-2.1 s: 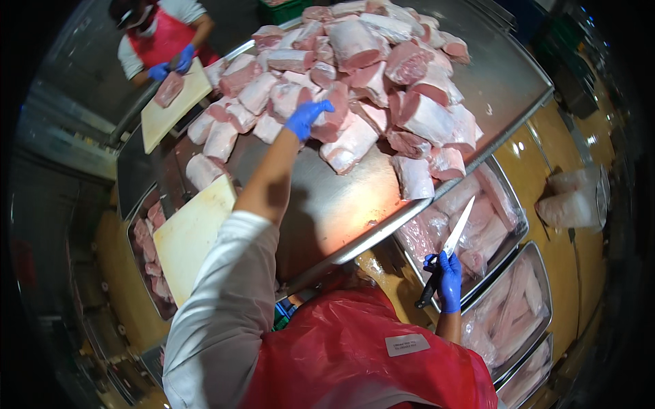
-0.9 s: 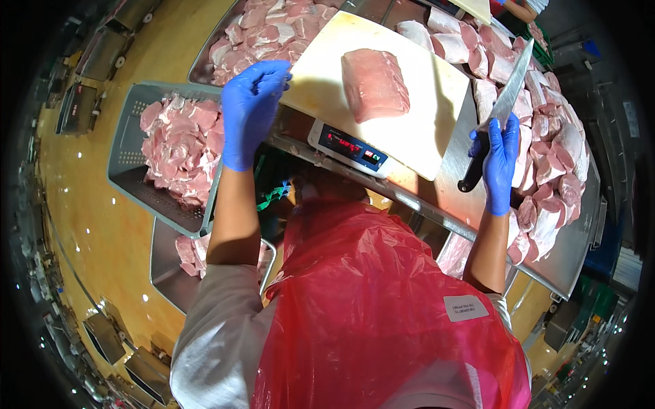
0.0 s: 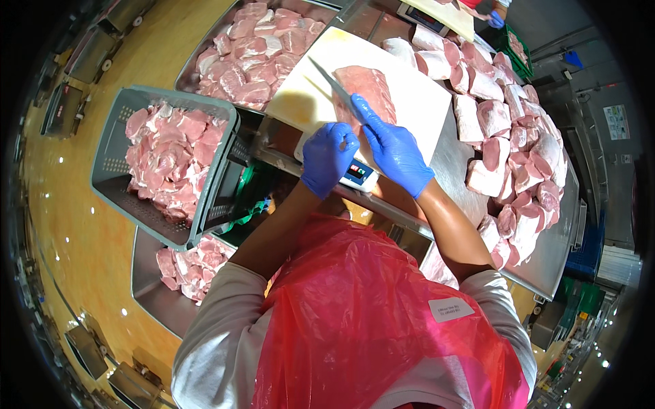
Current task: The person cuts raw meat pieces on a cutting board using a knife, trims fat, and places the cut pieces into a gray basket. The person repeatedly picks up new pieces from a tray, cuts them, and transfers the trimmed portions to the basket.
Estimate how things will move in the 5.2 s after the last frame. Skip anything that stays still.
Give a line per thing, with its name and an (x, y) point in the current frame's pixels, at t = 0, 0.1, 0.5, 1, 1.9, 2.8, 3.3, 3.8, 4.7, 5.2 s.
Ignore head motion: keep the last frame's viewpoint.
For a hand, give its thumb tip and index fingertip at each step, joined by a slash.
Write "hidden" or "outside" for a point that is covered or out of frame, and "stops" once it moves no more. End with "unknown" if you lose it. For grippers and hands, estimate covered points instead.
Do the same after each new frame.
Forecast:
black-handled knife: (351, 105) (351, 115) (407, 149) (420, 148) (446, 176) (466, 147) (469, 251) (442, 302) (461, 295) (479, 219)
pork loin chunk: (365, 96) (365, 97) (363, 100) (364, 101) (364, 101) (283, 2) hidden hidden hidden hidden
thick pork loin chunk: (526, 227) (526, 227) (526, 227) (526, 227) (526, 227) (526, 227) (526, 227) (526, 227) (510, 239) (385, 108)
small pork trimming: hidden hidden (342, 135) (332, 143) hidden hidden hidden hidden hidden hidden
left hand: (352, 139)/(349, 133) (352, 140)/(347, 136) (339, 140)/(336, 139) (322, 151)/(322, 148) (243, 152)/(235, 147) (264, 3)/(284, 0) (470, 138)/(470, 119) (494, 225)/(505, 203) (504, 223)/(516, 212) (376, 153)/(394, 145)
right hand: (369, 133)/(357, 101) (376, 144)/(357, 114) (438, 174)/(413, 146) (458, 161)/(425, 147) (458, 190)/(451, 161) (463, 147)/(452, 136) (470, 247)/(464, 244) (443, 299)/(436, 299) (460, 294)/(454, 293) (477, 218)/(469, 223)

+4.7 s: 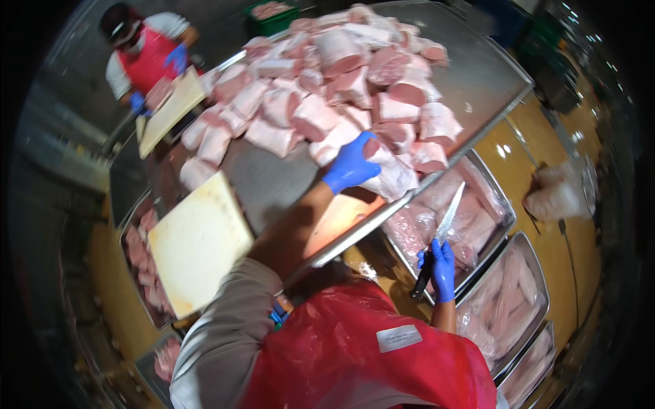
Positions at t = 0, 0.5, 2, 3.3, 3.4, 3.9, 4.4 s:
black-handled knife: (438, 239) (352, 194) (245, 268) (209, 295) (240, 276) (228, 229) (222, 258)
thick pork loin chunk: (387, 172) (182, 277) (184, 280) (189, 274) stops
left hand: (372, 162)/(371, 138) (222, 284)/(219, 272) (219, 298)/(215, 300) (227, 313)/(226, 315) (219, 322)/(222, 323) (175, 335)/(167, 331) (173, 274)/(170, 273)
right hand: (435, 240)/(430, 246) (349, 197)/(351, 206) (278, 263)/(242, 267) (240, 290)/(207, 294) (269, 265)/(234, 274) (218, 234)/(212, 223) (228, 271)/(220, 247)

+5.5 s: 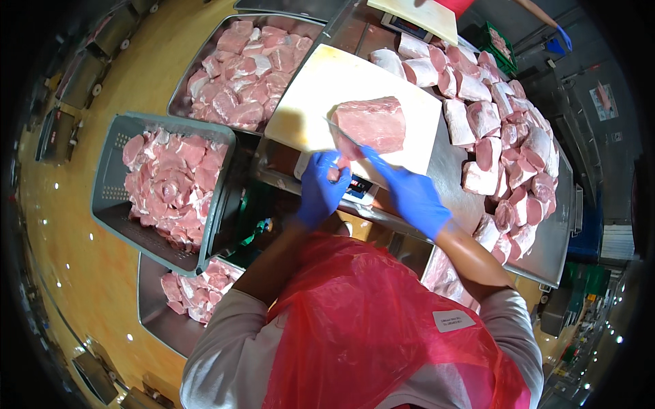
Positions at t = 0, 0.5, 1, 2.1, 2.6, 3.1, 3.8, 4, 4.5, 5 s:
black-handled knife: (362, 149) (407, 190) (425, 201) (439, 166) (395, 167) (385, 164) (394, 170) (345, 144) (413, 193) (325, 102)
thick pork loin chunk: (369, 126) (375, 130) (372, 126) (369, 107) (365, 117) (362, 121) (366, 121) (364, 116) stops
pork trimming strip: (338, 169) (365, 177) (283, 179) hidden hidden hidden hidden hidden hidden hidden
small pork scrap: hidden hidden hidden hidden hidden hidden (353, 158) (359, 168) (313, 138) hidden
left hand: (342, 165)/(337, 159) (349, 185)/(344, 181) (284, 191)/(292, 185) (393, 131)/(389, 106) (353, 156)/(340, 152) (349, 156)/(343, 160) (360, 168)/(356, 157) (362, 171)/(359, 160) (248, 166)/(246, 162) (320, 147)/(317, 139)
right hand: (388, 184)/(367, 147) (432, 210)/(411, 187) (452, 226)/(433, 198) (438, 160)/(430, 166) (395, 179)/(400, 173) (394, 179)/(392, 170) (423, 195)/(398, 167) (376, 172)/(351, 142) (440, 223)/(416, 194) (334, 147)/(328, 101)

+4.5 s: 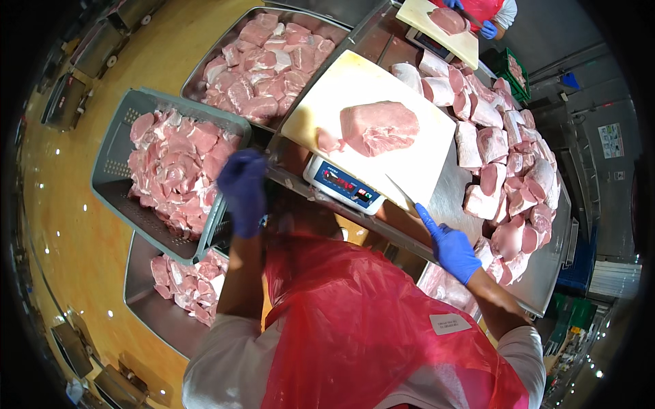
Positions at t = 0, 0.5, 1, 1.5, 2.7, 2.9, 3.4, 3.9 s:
black-handled knife: (417, 207) (344, 107) (394, 197) (350, 111) (352, 130) (359, 142) (418, 196) (358, 148)
thin pork trimming: hidden hidden hidden hidden hidden (344, 150) (357, 151) (334, 170)
left hand: (259, 160)/(257, 157) (332, 151)/(330, 143) (341, 131)/(333, 120) (334, 143)/(335, 137) (348, 148)/(348, 143) (344, 146)/(343, 141) (359, 149)/(355, 139) (333, 152)/(330, 137)
right hand: (439, 239)/(420, 208) (347, 153)/(347, 107) (408, 242)/(404, 198) (350, 144)/(357, 105) (365, 173)/(358, 134) (380, 189)/(367, 145) (432, 237)/(422, 201) (378, 186)/(364, 151)

